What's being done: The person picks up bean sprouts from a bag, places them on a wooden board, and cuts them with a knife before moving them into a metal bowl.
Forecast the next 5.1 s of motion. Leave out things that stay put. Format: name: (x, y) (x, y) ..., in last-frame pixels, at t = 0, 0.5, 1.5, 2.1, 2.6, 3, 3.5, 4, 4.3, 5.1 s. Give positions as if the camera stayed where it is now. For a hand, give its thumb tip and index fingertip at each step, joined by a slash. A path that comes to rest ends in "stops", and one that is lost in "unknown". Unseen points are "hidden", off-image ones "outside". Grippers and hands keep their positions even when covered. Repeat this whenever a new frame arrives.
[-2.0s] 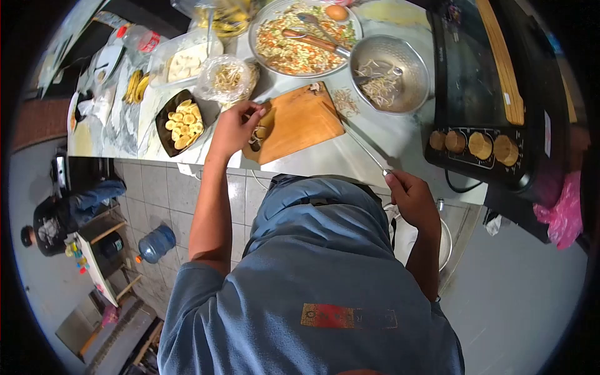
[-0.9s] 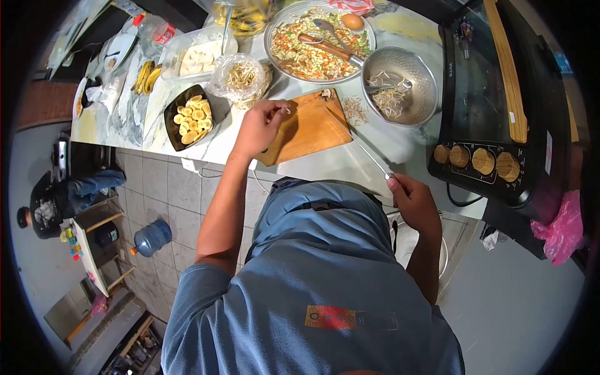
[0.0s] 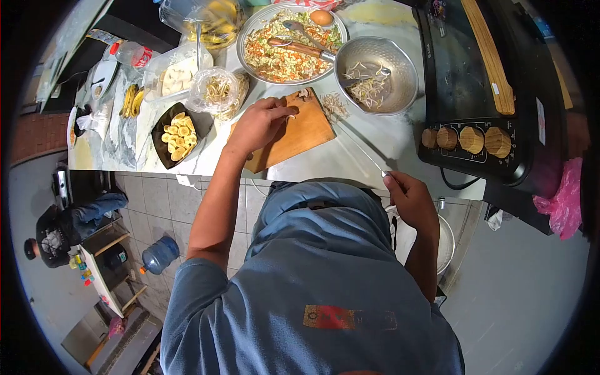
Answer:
steel kitchen knife: (360, 147) (359, 149) (331, 151) (324, 149) (328, 148) (372, 151) (375, 162) (344, 156) (332, 152) (333, 152)
bean sprout: (292, 116) (289, 118) (283, 121) (283, 121) (281, 122) (309, 103) (363, 79) hidden hidden hidden
left hand: (282, 121)/(294, 112) (284, 128)/(296, 119) (279, 123)/(274, 119) (280, 123)/(275, 118) (280, 123)/(274, 121) (302, 106)/(297, 102) (353, 84)/(355, 75) (254, 124)/(253, 120) (237, 143)/(236, 136) (234, 141)/(232, 137)
right hand: (386, 178)/(384, 178) (385, 177)/(383, 179) (357, 174)/(359, 184) (350, 171)/(355, 179) (348, 174)/(356, 181) (389, 180)/(387, 180) (395, 196)/(391, 195) (370, 181)/(371, 178) (361, 175)/(362, 170) (363, 176)/(363, 170)

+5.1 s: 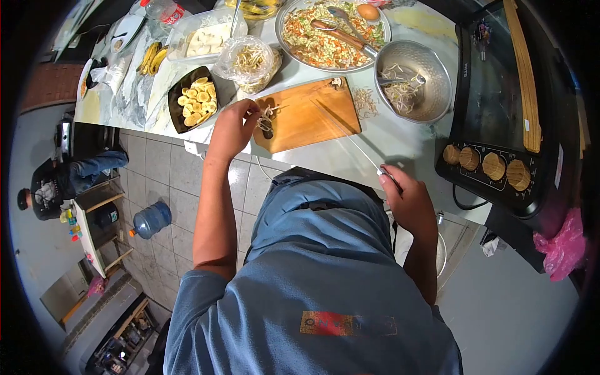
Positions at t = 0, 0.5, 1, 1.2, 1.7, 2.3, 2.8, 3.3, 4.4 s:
steel kitchen knife: (358, 147) (356, 146) (372, 147) (370, 148) (358, 141) (355, 138) (355, 137) (356, 137) (398, 169)
bean sprout: hidden hidden (308, 102) (318, 105) (317, 104) (318, 104) (318, 103) (317, 103) (400, 75)
left hand: (257, 116)/(255, 111) (248, 112)/(249, 104) (296, 112)/(298, 98) (315, 116)/(310, 103) (314, 110)/(306, 109) (314, 110)/(308, 109) (314, 110)/(308, 109) (314, 110)/(308, 109) (393, 79)/(390, 71)
right hand: (384, 178)/(384, 172) (381, 177)/(382, 170) (390, 178)/(389, 173) (389, 180)/(387, 176) (378, 170)/(377, 169) (376, 166)/(376, 166) (376, 166)/(376, 166) (376, 164)/(378, 166) (411, 205)/(408, 200)

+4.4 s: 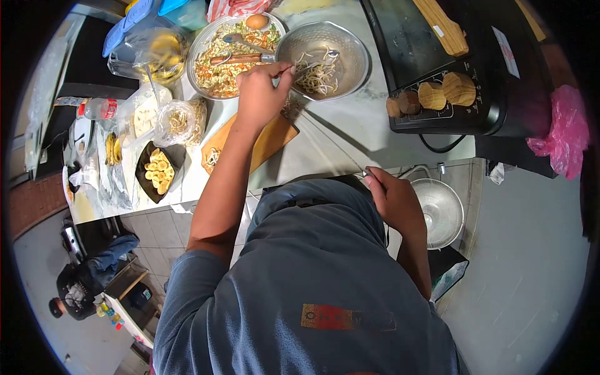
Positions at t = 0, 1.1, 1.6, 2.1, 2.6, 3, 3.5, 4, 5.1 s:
steel kitchen knife: (341, 150) (289, 141) (295, 140) (323, 139) (323, 143) (303, 147) (295, 150) (293, 150) (331, 142)
left hand: (292, 72)/(289, 66) (212, 160)/(208, 157) (205, 156)/(203, 151) (248, 129)/(250, 130) (243, 133)/(239, 129) (252, 132)/(243, 126) (252, 129)/(243, 127) (252, 130)/(243, 128) (267, 82)/(265, 79)
right hand: (368, 178)/(368, 174) (325, 156)/(325, 147) (332, 156)/(332, 147) (352, 161)/(354, 151) (353, 165)/(354, 155) (333, 167)/(335, 165) (323, 169)/(326, 163) (317, 171)/(321, 161) (360, 172)/(361, 171)

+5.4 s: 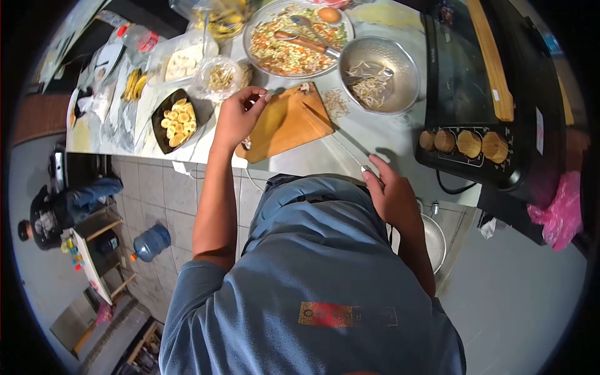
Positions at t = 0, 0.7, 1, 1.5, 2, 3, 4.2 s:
steel kitchen knife: (343, 147) (321, 141) (323, 141) (335, 142) (351, 147) (330, 149) (359, 143)
bean sprout: hidden hidden hidden (246, 109) (289, 104) (288, 114) (288, 113)
left hand: (267, 96)/(264, 94) (240, 128)/(234, 125) (238, 127)/(233, 126) (248, 109)/(251, 106) (289, 105)/(285, 109) (285, 118)/(277, 120) (287, 116)/(279, 118)
right hand: (366, 175)/(371, 163) (350, 165)/(352, 150) (353, 166)/(354, 153) (360, 169)/(363, 158) (370, 176)/(373, 166) (350, 177)/(351, 170) (373, 176)/(375, 172)

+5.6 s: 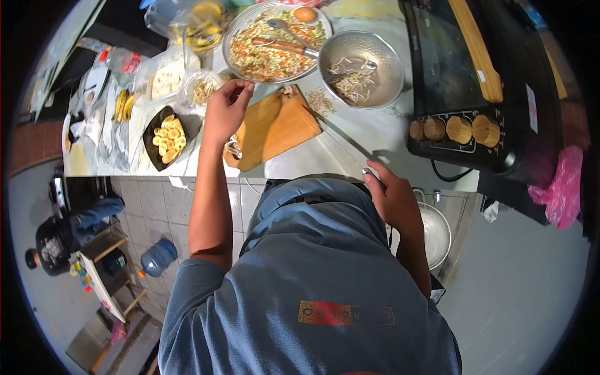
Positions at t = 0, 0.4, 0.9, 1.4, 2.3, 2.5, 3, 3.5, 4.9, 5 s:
steel kitchen knife: (345, 148) (321, 143) (318, 140) (332, 141) (321, 144) (318, 146) (316, 147) (314, 147) (354, 150) (347, 148)
bean sprout: hidden hidden (233, 129) (261, 115) (269, 117) (270, 119) (269, 119) (270, 120) hidden hidden
left hand: (251, 86)/(251, 86) (224, 131)/(224, 122) (226, 130)/(223, 126) (255, 117)/(259, 112) (259, 121)/(259, 117) (260, 124)/(263, 118) (262, 125)/(264, 119) (262, 125)/(266, 119) (276, 81)/(276, 76) (252, 90)/(253, 85)
right hand: (367, 178)/(369, 168) (350, 164)/(352, 153) (349, 163)/(349, 150) (358, 166)/(360, 155) (346, 169)/(347, 158) (345, 169)/(345, 161) (343, 168)/(343, 160) (341, 168)/(341, 161) (375, 179)/(374, 169) (369, 175)/(367, 167)

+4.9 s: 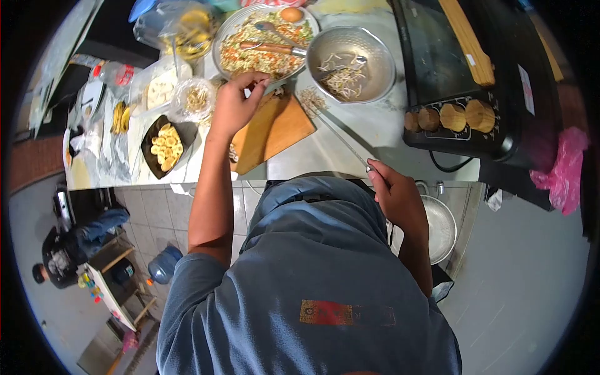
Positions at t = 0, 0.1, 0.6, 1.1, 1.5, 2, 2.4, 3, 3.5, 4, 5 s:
steel kitchen knife: (348, 145) (340, 144) (303, 140) (310, 138) (323, 137) (325, 140) (314, 144) (309, 142) (308, 140) (353, 132) (346, 148)
bean sprout: hidden hidden hidden (230, 130) (259, 120) (270, 124) (269, 124) (267, 125) (266, 123) (264, 121) hidden
left hand: (265, 82)/(265, 78) (243, 93)/(243, 88) (224, 137)/(221, 131) (224, 135)/(221, 132) (250, 121)/(251, 116) (251, 118)/(249, 113) (263, 130)/(257, 131) (263, 133)/(257, 134) (265, 126)/(258, 129) (263, 126)/(257, 128) (239, 104)/(239, 101)
right hand: (371, 173)/(369, 163) (365, 170)/(363, 162) (334, 159)/(333, 150) (341, 158)/(341, 148) (353, 160)/(351, 148) (353, 163)/(351, 153) (344, 163)/(343, 154) (338, 159)/(339, 151) (335, 157)/(336, 149) (377, 155)/(377, 148) (372, 175)/(370, 164)

